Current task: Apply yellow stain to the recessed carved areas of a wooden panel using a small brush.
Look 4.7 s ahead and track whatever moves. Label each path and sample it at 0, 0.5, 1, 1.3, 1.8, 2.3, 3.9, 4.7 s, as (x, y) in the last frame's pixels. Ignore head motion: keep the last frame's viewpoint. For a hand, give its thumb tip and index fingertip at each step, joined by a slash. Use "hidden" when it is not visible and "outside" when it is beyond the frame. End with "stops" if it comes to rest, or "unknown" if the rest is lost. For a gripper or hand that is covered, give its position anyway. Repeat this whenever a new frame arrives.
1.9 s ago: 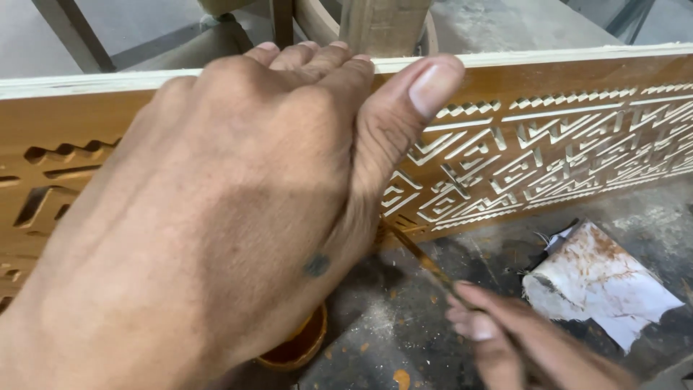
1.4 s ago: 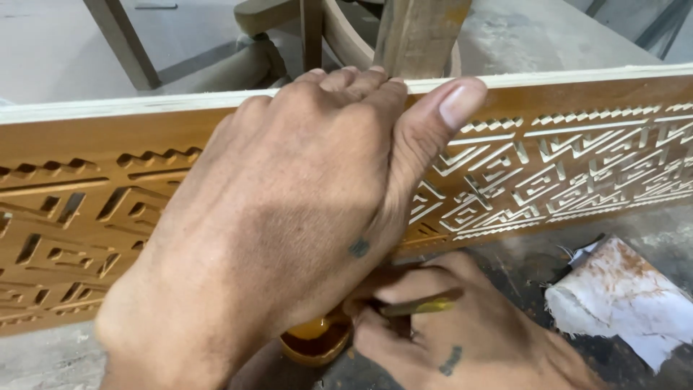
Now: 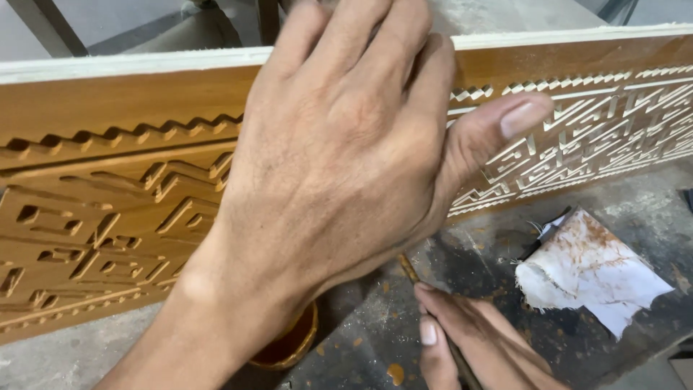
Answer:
small thin paintbrush: (428, 301) (429, 295) (432, 295) (420, 300) (425, 298) (413, 295) hidden (368, 308)
left hand: (505, 140)/(413, 78) (488, 146)/(402, 95) (486, 136)/(414, 80) (502, 129)/(423, 75) (507, 138)/(450, 55) (520, 134)/(455, 56) (507, 116)/(455, 65) (534, 148)/(433, 122)
right hand: (427, 324)/(423, 288) (433, 305)/(428, 273) (446, 316)/(438, 286) (427, 326)/(421, 293) (431, 328)/(421, 299) (426, 319)/(426, 293) unknown

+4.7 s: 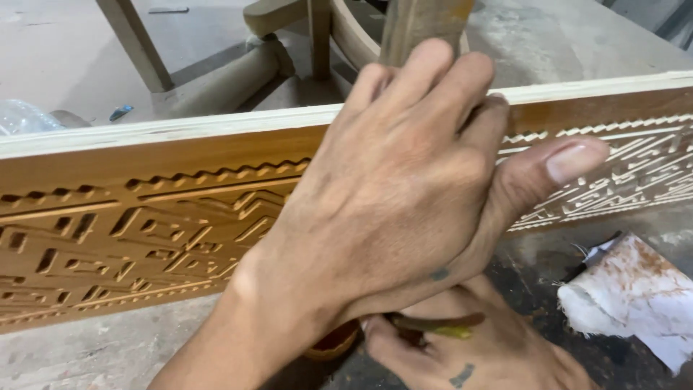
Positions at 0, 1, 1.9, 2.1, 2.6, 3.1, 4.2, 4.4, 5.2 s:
small thin paintbrush: (403, 322) (542, 328) (504, 322) (454, 329) (479, 318) (449, 318) (466, 321) (482, 317) (452, 306)
left hand: (562, 188)/(469, 155) (556, 176)/(466, 145) (528, 180)/(438, 171) (525, 181)/(434, 173) (509, 155)/(455, 146) (554, 156)/(469, 152) (564, 173)/(472, 148) (565, 171)/(472, 151) (554, 162)/(482, 131)
right hand: (382, 332)/(377, 294) (569, 370)/(558, 340) (494, 340)/(495, 314) (463, 344)/(461, 316) (483, 333)/(486, 306) (448, 351)/(450, 316) (473, 338)/(478, 306) (483, 335)/(491, 302) (450, 340)/(463, 312)

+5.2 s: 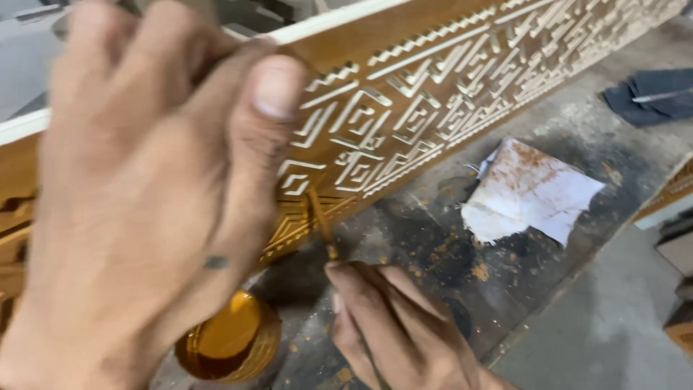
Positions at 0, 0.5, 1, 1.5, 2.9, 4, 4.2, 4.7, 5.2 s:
small thin paintbrush: (337, 271) (339, 255) (333, 269) (357, 260) (402, 235) (402, 254) (390, 251) stops
left hand: (283, 90)/(264, 81) (294, 71)/(258, 89) (284, 75)/(259, 101) (287, 77)/(268, 63) (197, 142)/(184, 43) (207, 175)/(208, 65) (208, 187)/(213, 74) (202, 201)/(202, 77) (205, 209)/(201, 83)
right hand: (346, 304)/(345, 273) (343, 297)/(347, 257) (342, 315)/(344, 276) (368, 297)/(363, 262) (394, 236)/(388, 237) (425, 271)/(416, 247) (409, 260)/(398, 234) (393, 251)/(385, 228) (405, 262)/(392, 236)

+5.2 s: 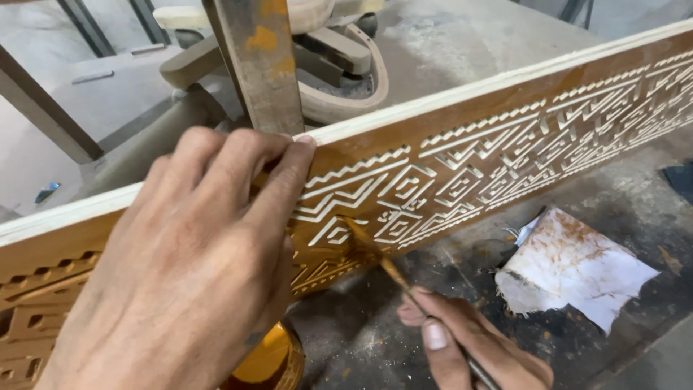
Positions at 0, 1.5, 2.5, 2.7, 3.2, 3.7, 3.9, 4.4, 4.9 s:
small thin paintbrush: (420, 305) (398, 295) (442, 302) (460, 308) (478, 315) (439, 305) (436, 298) (413, 304) (418, 304)
left hand: (268, 247)/(283, 145) (263, 216)/(291, 137) (270, 210)/(263, 163) (269, 208)/(264, 153) (264, 213)/(293, 129) (262, 227)/(293, 130) (262, 230)/(296, 133) (266, 228)/(298, 138) (265, 224)/(298, 139)
right hand: (437, 317)/(426, 288) (408, 314)/(413, 283) (409, 300)/(405, 300) (445, 293)/(438, 298) (513, 347)/(489, 311) (453, 313)/(439, 287) (447, 306)/(436, 286) (423, 327)/(415, 295) (431, 334)/(423, 294)

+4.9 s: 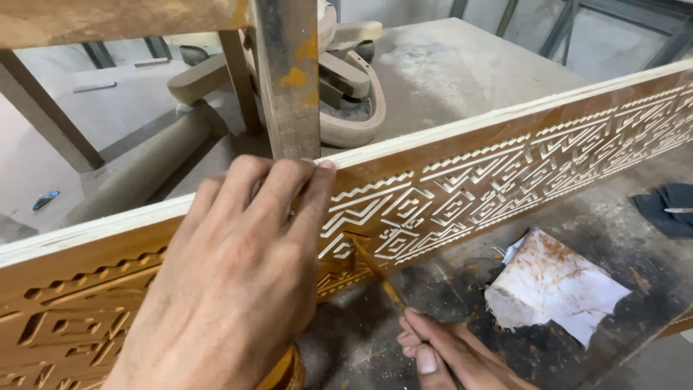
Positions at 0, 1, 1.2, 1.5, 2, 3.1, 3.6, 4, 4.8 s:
small thin paintbrush: (412, 320) (427, 307) (422, 311) (429, 343) (406, 327) (451, 323) (388, 365) (398, 363) (407, 368)
left hand: (278, 242)/(311, 165) (275, 249)/(303, 179) (273, 243)/(303, 175) (278, 227)/(291, 177) (282, 225)/(289, 181) (321, 246)/(279, 245) (357, 236)/(282, 250) (341, 247)/(301, 243) (330, 245)/(360, 204)
right hand: (424, 349)/(416, 310) (437, 332)/(428, 303) (446, 349)/(430, 307) (423, 363)/(416, 333) (367, 336)/(366, 335) (460, 365)/(447, 315) (368, 349)/(368, 321) (370, 346)/(377, 317) (391, 363)/(389, 324)

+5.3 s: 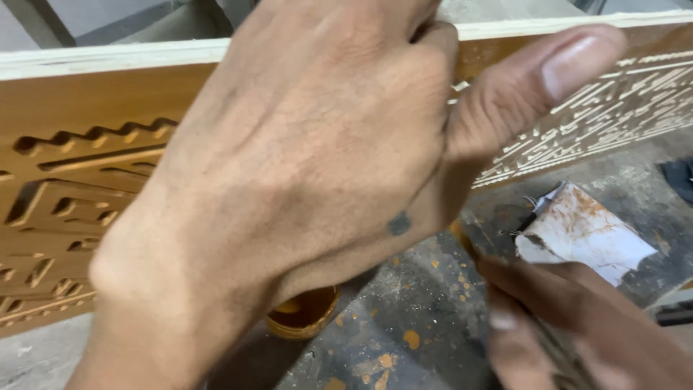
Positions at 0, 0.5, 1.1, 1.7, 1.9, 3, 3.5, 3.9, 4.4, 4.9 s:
small thin paintbrush: (504, 287) (387, 306) (543, 253) (502, 279) (456, 303) (465, 288) (500, 255) (486, 260) (444, 297) (516, 319)
left hand: (557, 86)/(383, 131) (518, 113)/(400, 108) (497, 87)/(510, 37) (566, 97)/(387, 132) (554, 98)/(385, 138) (505, 54)/(422, 83) unknown
right hand: (486, 317)/(477, 280) (380, 323)/(374, 309) (584, 248)/(553, 244) (485, 285)/(480, 257) (446, 284)/(448, 264) (442, 278)/(441, 258) (469, 254)/(470, 234) (451, 276)/(441, 240) (440, 273)/(442, 272) (491, 327)/(474, 301)

